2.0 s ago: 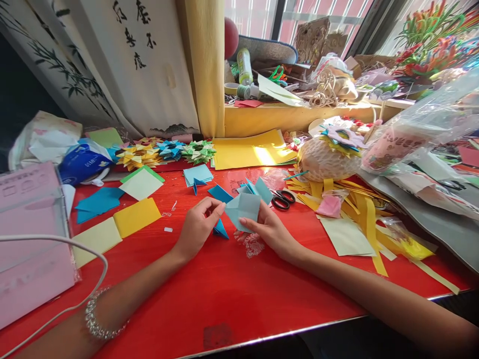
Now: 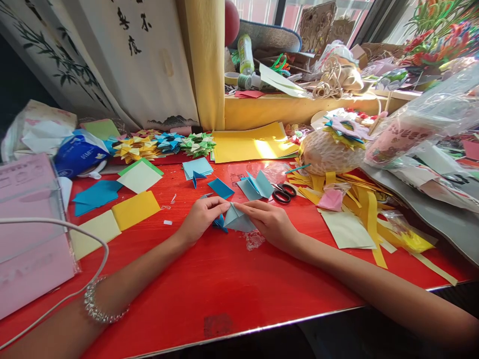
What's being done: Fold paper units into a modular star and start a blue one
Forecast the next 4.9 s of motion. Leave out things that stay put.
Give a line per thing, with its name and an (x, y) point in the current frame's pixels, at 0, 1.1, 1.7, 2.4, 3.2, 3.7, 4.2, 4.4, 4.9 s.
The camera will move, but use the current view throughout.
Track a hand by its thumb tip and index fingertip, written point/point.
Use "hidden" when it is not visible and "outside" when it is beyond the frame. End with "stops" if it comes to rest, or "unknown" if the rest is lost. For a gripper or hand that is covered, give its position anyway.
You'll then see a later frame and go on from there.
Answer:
light blue origami paper: (239, 219) (240, 227) (243, 226) (244, 229) (242, 196) (242, 208) (243, 205) (242, 204) (239, 214)
left hand: (231, 202)/(231, 213) (235, 208)/(232, 218) (237, 211)/(233, 218) (240, 218)/(235, 220) (229, 199)/(227, 203) (236, 205)/(232, 208) (237, 212)/(240, 205) (237, 211)/(237, 210) (233, 206)/(232, 198)
right hand: (248, 214)/(230, 205) (242, 213)/(241, 226) (244, 208)/(244, 222) (243, 211)/(254, 224) (252, 197)/(251, 203) (240, 215)/(241, 220) (242, 211)/(243, 215) (245, 205)/(250, 215) (245, 207)/(245, 217)

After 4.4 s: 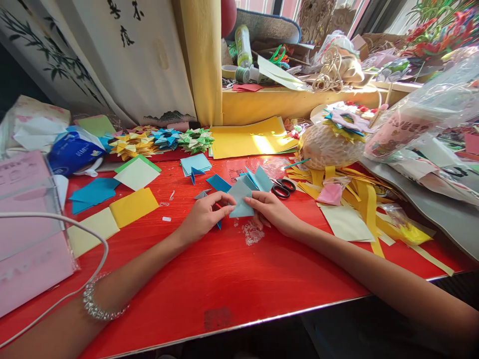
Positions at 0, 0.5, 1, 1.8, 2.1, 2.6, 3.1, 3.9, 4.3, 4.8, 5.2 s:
light blue origami paper: (241, 199) (238, 209) (241, 212) (242, 216) (242, 219) (239, 207) (239, 204) (240, 206) (242, 206) stops
left hand: (236, 206)/(236, 205) (232, 202)/(231, 194) (231, 202)/(234, 201) (236, 207)/(234, 205) (238, 207)/(236, 206) (228, 201)/(235, 203) (234, 204)/(232, 195) (230, 206)/(236, 207) (228, 206)/(242, 201) (233, 208)/(244, 201) (233, 203)/(237, 195)
right hand: (244, 200)/(249, 210) (243, 202)/(244, 213) (248, 199)/(237, 194) (248, 197)/(237, 195) (245, 201)/(236, 204) (243, 203)/(237, 200) (245, 202)/(241, 201) (248, 203)/(245, 205) (250, 195)/(235, 192) (244, 204)/(236, 191) (245, 200)/(239, 191)

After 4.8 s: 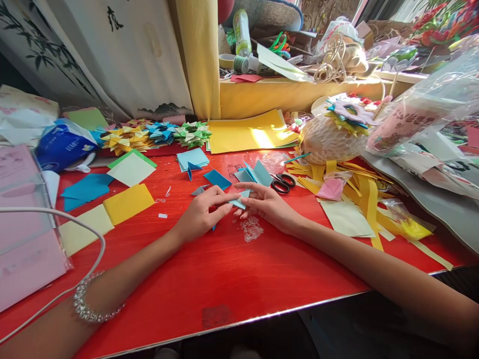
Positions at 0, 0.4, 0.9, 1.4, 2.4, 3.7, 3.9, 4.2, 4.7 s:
light blue origami paper: (241, 199) (239, 198) (240, 197) (237, 198) (239, 200) (231, 212) (229, 211) (232, 205) (233, 203)
left hand: (230, 204)/(242, 197) (230, 199)/(235, 191) (228, 201)/(231, 199) (235, 203)/(230, 200) (235, 206)/(235, 194) (234, 202)/(233, 207) (231, 199)/(230, 206) (233, 200)/(229, 208) (236, 207)/(231, 215)
right hand: (242, 200)/(233, 187) (244, 195)/(237, 187) (245, 191)/(237, 194) (244, 199)/(244, 192) (245, 195)/(253, 201) (238, 207)/(242, 213) (236, 209)/(241, 214) (238, 204)/(243, 211) (238, 204)/(240, 207)

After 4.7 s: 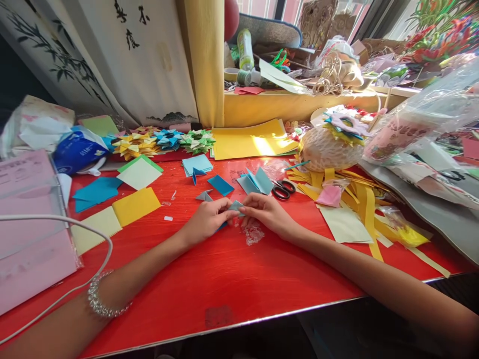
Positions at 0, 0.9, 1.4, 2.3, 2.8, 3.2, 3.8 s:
left hand: (239, 211)/(234, 219) (234, 203)/(234, 199) (232, 203)/(235, 200) (236, 208)/(239, 207) (234, 204)/(233, 190) (235, 205)/(233, 200) (241, 217)/(248, 207)
right hand: (242, 208)/(243, 211) (248, 198)/(246, 196) (248, 200)/(242, 198) (246, 201)/(241, 199) (242, 205)/(239, 206) (240, 214)/(237, 217) (245, 215)/(241, 225)

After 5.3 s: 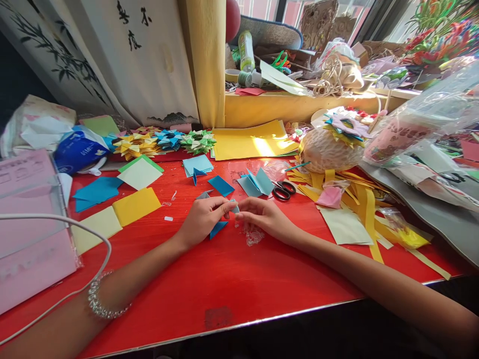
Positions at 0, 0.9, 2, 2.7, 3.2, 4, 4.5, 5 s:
light blue origami paper: (234, 206) (236, 206) (225, 175) stops
bright blue origami paper: (221, 185) (221, 185) (221, 185) (228, 189) (232, 203) (249, 216) (253, 218) (252, 218)
left hand: (236, 204)/(233, 216) (239, 207)/(234, 213) (229, 198)/(234, 197) (232, 211)/(246, 198) (226, 203)/(236, 193) (233, 217)/(248, 207) (236, 229)/(254, 222) (239, 222)/(248, 213)
right hand: (240, 212)/(237, 212) (242, 210)/(245, 223) (251, 190)/(256, 220) (246, 200)/(247, 183) (254, 197)/(245, 197) (251, 199)/(254, 213) (249, 199)/(250, 212) (247, 202)/(248, 211)

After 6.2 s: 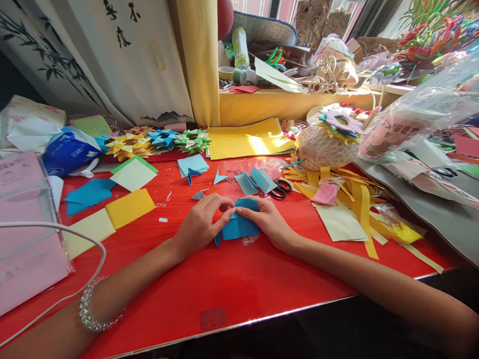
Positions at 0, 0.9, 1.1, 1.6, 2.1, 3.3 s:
bright blue origami paper: (242, 220) (237, 221) (241, 211) (242, 210) (239, 221) (234, 226)
left hand: (233, 211)/(234, 209) (231, 203)/(226, 211) (231, 204)/(226, 212) (229, 204)/(225, 213) (230, 204)/(226, 214) (229, 202)/(221, 214)
right hand: (238, 208)/(236, 209) (234, 215)/(233, 215) (238, 208)/(240, 210) (239, 206)/(239, 208) (242, 202)/(233, 199) (243, 213)/(227, 210)

